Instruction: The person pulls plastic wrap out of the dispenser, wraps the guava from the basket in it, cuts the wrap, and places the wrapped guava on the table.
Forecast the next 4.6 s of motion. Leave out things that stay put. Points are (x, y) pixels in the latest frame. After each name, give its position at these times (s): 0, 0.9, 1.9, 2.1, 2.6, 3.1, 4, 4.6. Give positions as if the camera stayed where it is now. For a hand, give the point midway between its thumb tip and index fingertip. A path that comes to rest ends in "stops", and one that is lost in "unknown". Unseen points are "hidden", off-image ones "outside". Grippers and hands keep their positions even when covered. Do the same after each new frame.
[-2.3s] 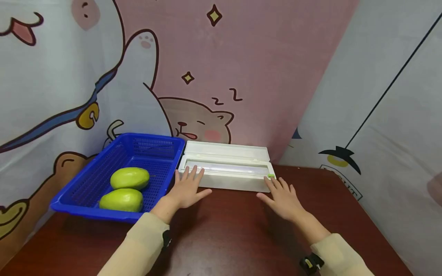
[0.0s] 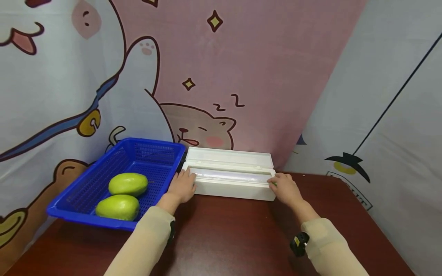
clear plastic wrap sheet: hidden hidden (231, 172) (232, 172) (231, 171) (231, 169) (231, 163) (231, 161)
left hand: (200, 180) (198, 173) (199, 167) (201, 167) (197, 167) (196, 162) (193, 154) (191, 150)
right hand: (274, 184) (275, 181) (272, 171) (271, 170) (272, 170) (276, 166) (282, 159) (286, 155)

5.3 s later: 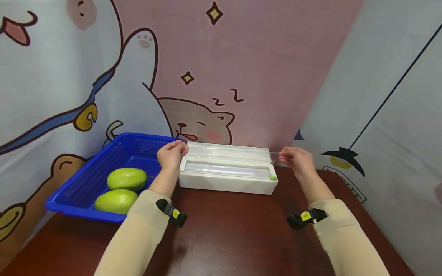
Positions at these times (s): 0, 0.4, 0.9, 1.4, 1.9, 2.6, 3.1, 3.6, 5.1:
clear plastic wrap sheet: (231, 154) (231, 153) (232, 150) (233, 150) (233, 150) (234, 147) (234, 148) (234, 148) (235, 174)
left hand: (189, 143) (187, 139) (186, 136) (185, 134) (185, 133) (183, 129) (181, 129) (181, 129) (202, 174)
right hand: (289, 150) (290, 147) (292, 143) (296, 142) (299, 142) (303, 139) (305, 138) (308, 138) (296, 175)

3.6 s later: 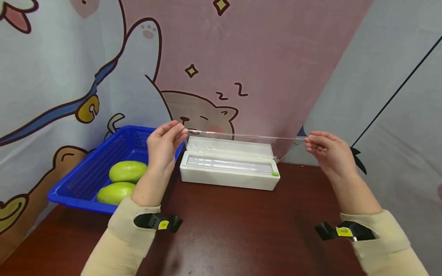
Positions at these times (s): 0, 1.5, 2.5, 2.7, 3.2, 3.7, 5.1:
clear plastic wrap sheet: (240, 143) (239, 170) (235, 199) (234, 204) (231, 208) (231, 209) (232, 213)
left hand: (186, 124) (207, 170) (203, 214) (201, 221) (200, 237) (205, 232) (203, 238)
right hand: (314, 135) (301, 171) (291, 214) (287, 226) (279, 239) (278, 243) (269, 217)

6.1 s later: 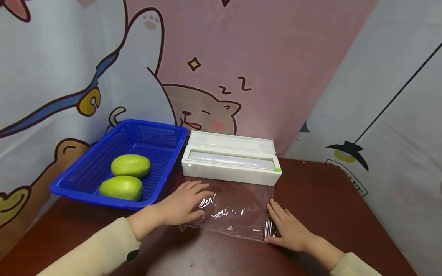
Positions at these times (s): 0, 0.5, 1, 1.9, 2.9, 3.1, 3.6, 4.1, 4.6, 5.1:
green guava: (131, 166) (131, 166) (131, 166) (130, 166) (132, 165) (133, 160) (144, 142) (165, 133) (190, 135) (214, 143)
left hand: (213, 203) (189, 154) (161, 141) (133, 151) (134, 165) (136, 158) (148, 139) (169, 128) (194, 129) (218, 138)

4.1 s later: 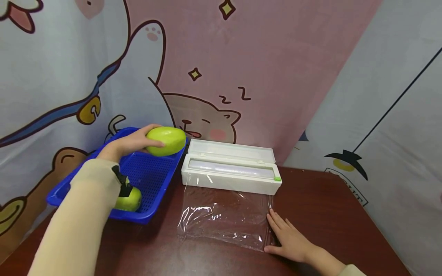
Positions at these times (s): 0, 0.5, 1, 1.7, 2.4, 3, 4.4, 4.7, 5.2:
green guava: (165, 141) (191, 143) (215, 151) (231, 179) (233, 199) (230, 213) stops
left hand: (169, 136) (195, 138) (218, 147) (236, 176) (235, 197) (232, 212) (206, 234) (199, 241) (198, 242)

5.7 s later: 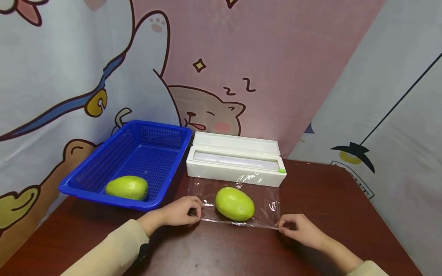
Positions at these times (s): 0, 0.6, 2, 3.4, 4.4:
green guava: (235, 204) (235, 204) (236, 200) (235, 192) (234, 188)
clear plastic wrap sheet: (234, 203) (235, 201) (236, 193) (235, 189) (234, 186)
left hand: (203, 221) (212, 209) (238, 196) (238, 185) (238, 177)
right hand: (285, 232) (285, 226) (249, 200) (251, 201) (248, 190)

